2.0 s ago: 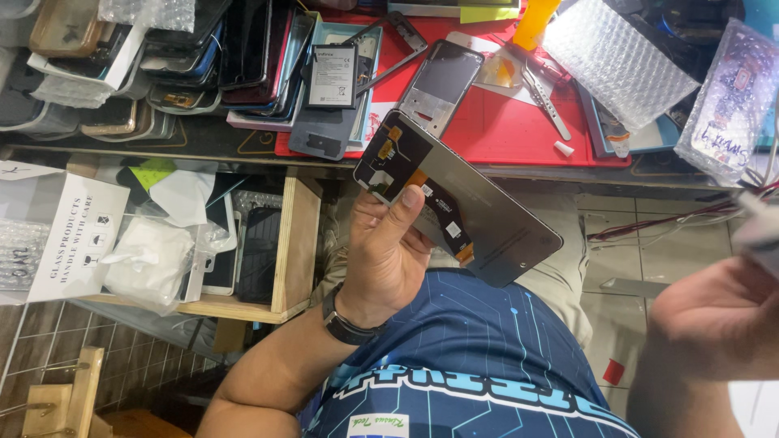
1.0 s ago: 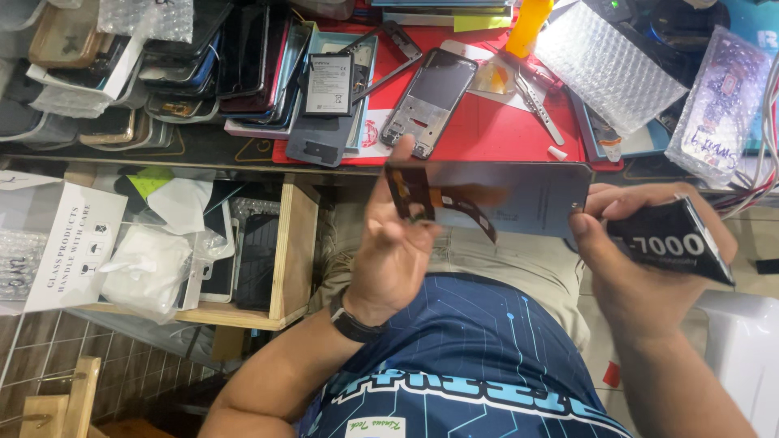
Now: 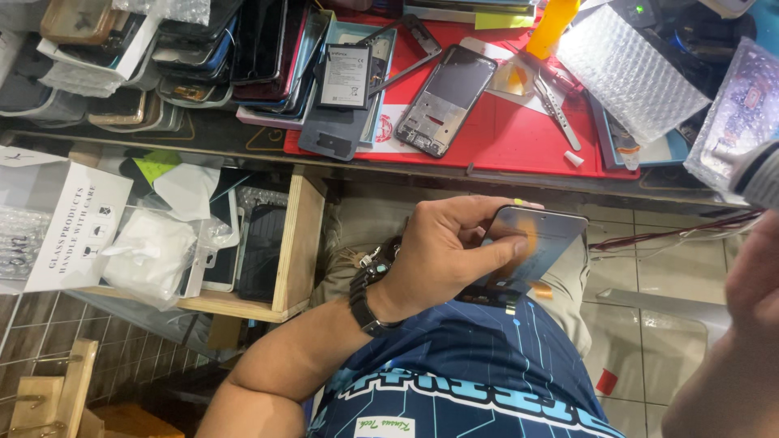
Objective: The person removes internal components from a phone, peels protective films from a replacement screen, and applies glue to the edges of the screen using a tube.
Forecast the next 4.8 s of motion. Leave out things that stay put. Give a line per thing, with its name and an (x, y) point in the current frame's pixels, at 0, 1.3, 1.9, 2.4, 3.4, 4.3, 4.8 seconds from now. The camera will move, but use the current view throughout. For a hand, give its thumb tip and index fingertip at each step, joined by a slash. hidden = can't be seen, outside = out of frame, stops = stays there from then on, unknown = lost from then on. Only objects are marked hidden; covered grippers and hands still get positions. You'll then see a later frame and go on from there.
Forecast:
replacement phone screen with orange flex cable: (531, 253) (531, 266) (536, 267) (532, 265) (529, 272) (533, 278) (541, 290)
black and white T-7000 glue tube: (760, 174) (686, 274) (692, 278) (703, 278) (722, 287) stops
left hand: (515, 248)/(526, 215) (527, 264)/(547, 228) (525, 266)/(545, 227) (519, 262)/(537, 226) (518, 261)/(535, 235) (522, 257)/(532, 217) (525, 260)/(530, 220)
right hand: outside/(777, 189) (621, 259)/(693, 247) (635, 262)/(702, 260) (646, 267)/(711, 268) (670, 277)/(734, 274) (664, 270)/(729, 269) (662, 268)/(730, 268)

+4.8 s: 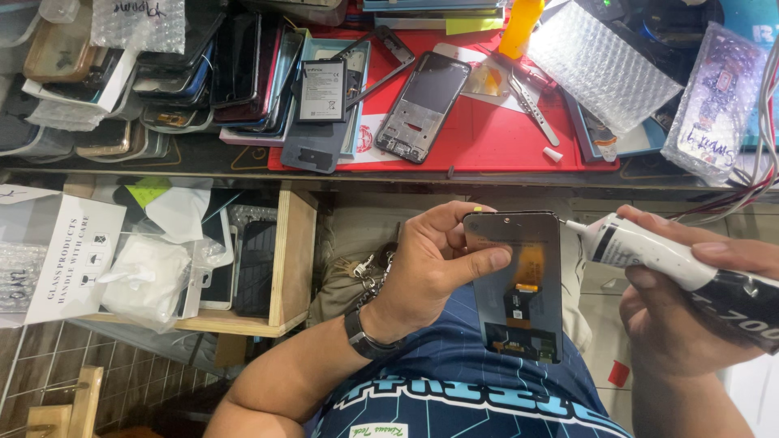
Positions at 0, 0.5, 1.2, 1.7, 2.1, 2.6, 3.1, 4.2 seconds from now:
replacement phone screen with orange flex cable: (517, 286) (515, 282) (509, 271) (504, 260) (497, 250) (491, 242) (480, 236) (463, 222)
black and white T-7000 glue tube: (691, 269) (682, 278) (665, 287) (660, 290) (652, 290) (645, 293) (639, 297) (641, 316)
left hand: (501, 257)/(503, 218) (497, 253)/(496, 214) (486, 241)/(482, 207) (478, 230)/(476, 196) (471, 221)/(466, 187) (462, 215)/(458, 183) (451, 209)/(444, 176) (429, 194)/(421, 171)
right hand: (638, 256)/(701, 252) (622, 258)/(685, 252) (611, 262)/(668, 265) (606, 268)/(663, 261) (597, 276)/(645, 262) (592, 281)/(638, 268) (587, 282)/(638, 272) (590, 299)/(643, 288)

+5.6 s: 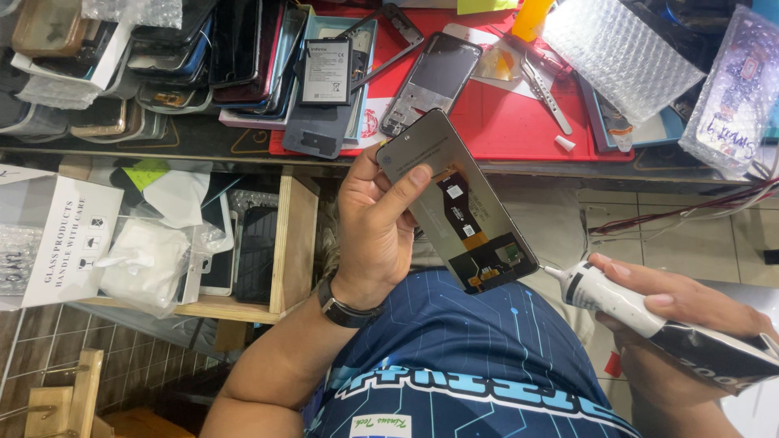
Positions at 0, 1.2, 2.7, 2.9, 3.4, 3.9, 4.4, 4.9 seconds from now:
replacement phone screen with orange flex cable: (458, 201) (456, 201) (459, 202) (457, 202) (467, 245) (348, 68) (387, 68) (395, 73)
black and white T-7000 glue tube: (660, 325) (655, 327) (663, 326) (660, 326) (736, 226) (722, 207) (717, 206) (712, 208)
left hand: (420, 170)/(412, 145) (417, 170)/(409, 152) (417, 170)/(409, 152) (417, 170)/(409, 152) (454, 202)/(455, 177) (347, 25)/(334, 2) (388, 29)/(380, 15) (404, 40)/(379, 4)
right hand: (604, 300)/(666, 294) (599, 306)/(659, 293) (608, 301)/(667, 292) (605, 308)/(662, 290) (759, 255)/(750, 234) (760, 228)/(737, 202) (743, 226)/(727, 203) (738, 232)/(718, 203)

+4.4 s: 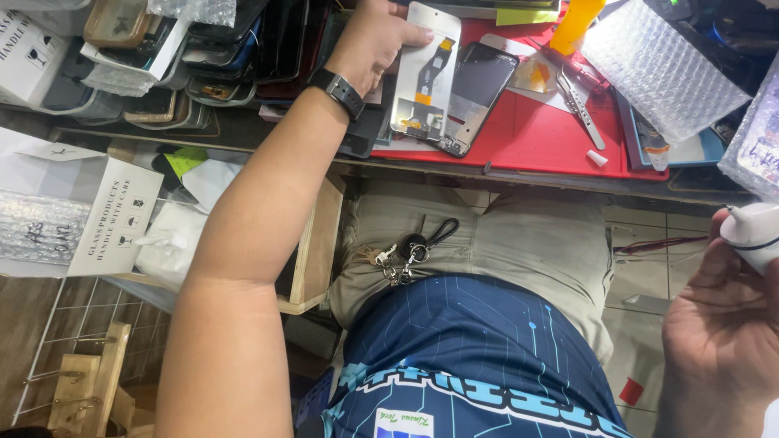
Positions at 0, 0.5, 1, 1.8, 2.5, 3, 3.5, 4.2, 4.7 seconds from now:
replacement phone screen with orange flex cable: (425, 73) (432, 78) (445, 84) stops
black and white T-7000 glue tube: (755, 232) (749, 234) (750, 233) (745, 266) (688, 275) (686, 276) (684, 276) (684, 276) (672, 281)
small white glue cap: (596, 158) (596, 158) (596, 158) (652, 224) (592, 265) (588, 265) (585, 264) (581, 263) (589, 273)
left hand: (428, 35)/(420, 20) (442, 46)/(420, 10) (460, 19)/(461, 8) (637, 231)/(642, 215) (592, 273)/(587, 261) (590, 272)/(584, 260) (585, 271)/(580, 262) (583, 269)/(579, 261) (589, 281)/(589, 266)
right hand: outside/(765, 230) (775, 261)/(756, 229) (775, 261)/(750, 242) (772, 275)/(732, 252) (699, 284)/(683, 262) (691, 284)/(681, 263) (686, 284)/(677, 261) (683, 283)/(677, 263) (653, 288)/(668, 260)

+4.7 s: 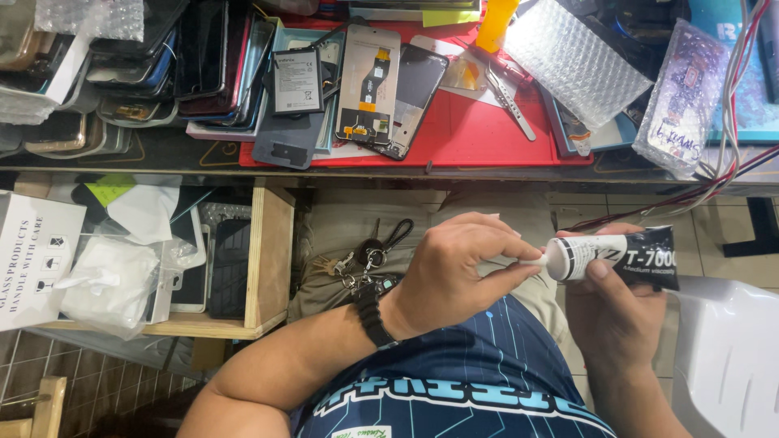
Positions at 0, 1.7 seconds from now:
left hand: (536, 269)/(534, 254) (348, 40)/(314, 23)

